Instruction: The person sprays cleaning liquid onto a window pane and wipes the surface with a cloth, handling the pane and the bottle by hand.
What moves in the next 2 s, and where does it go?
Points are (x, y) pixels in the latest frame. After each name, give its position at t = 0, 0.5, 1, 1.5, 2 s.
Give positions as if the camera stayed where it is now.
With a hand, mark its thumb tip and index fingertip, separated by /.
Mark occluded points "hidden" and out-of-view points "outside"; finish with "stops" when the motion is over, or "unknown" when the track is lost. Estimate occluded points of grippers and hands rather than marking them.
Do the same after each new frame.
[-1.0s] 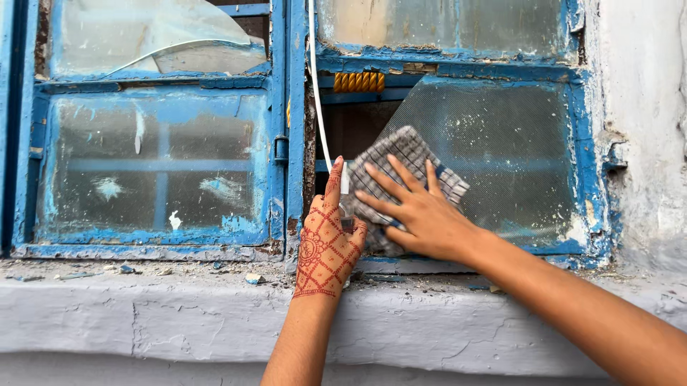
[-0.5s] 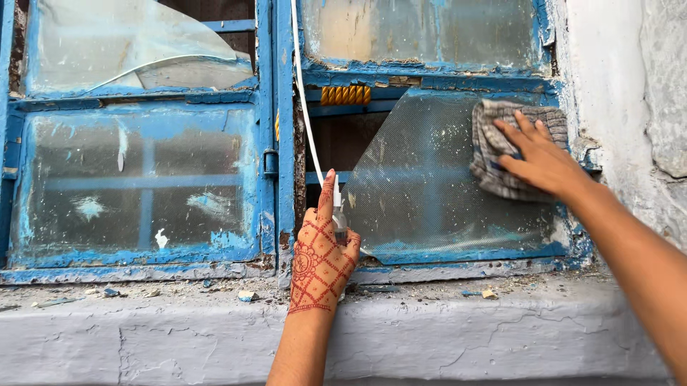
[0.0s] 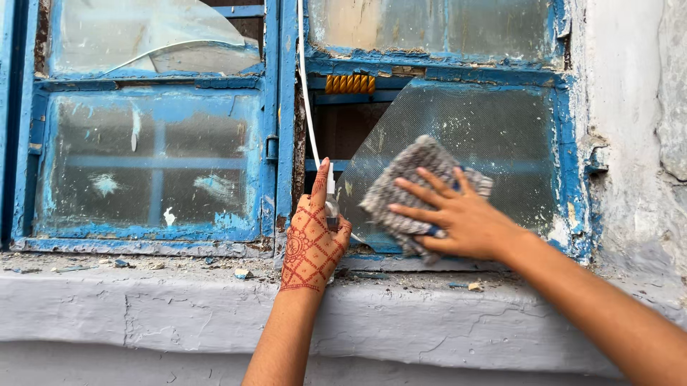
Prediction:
grey checked cloth: (424, 196) (461, 162) (464, 118) (381, 153) (505, 144)
right hand: (417, 237)/(393, 204) (421, 193)/(424, 145) (444, 112)/(460, 86) (359, 184)/(344, 149) (474, 155)/(490, 116)

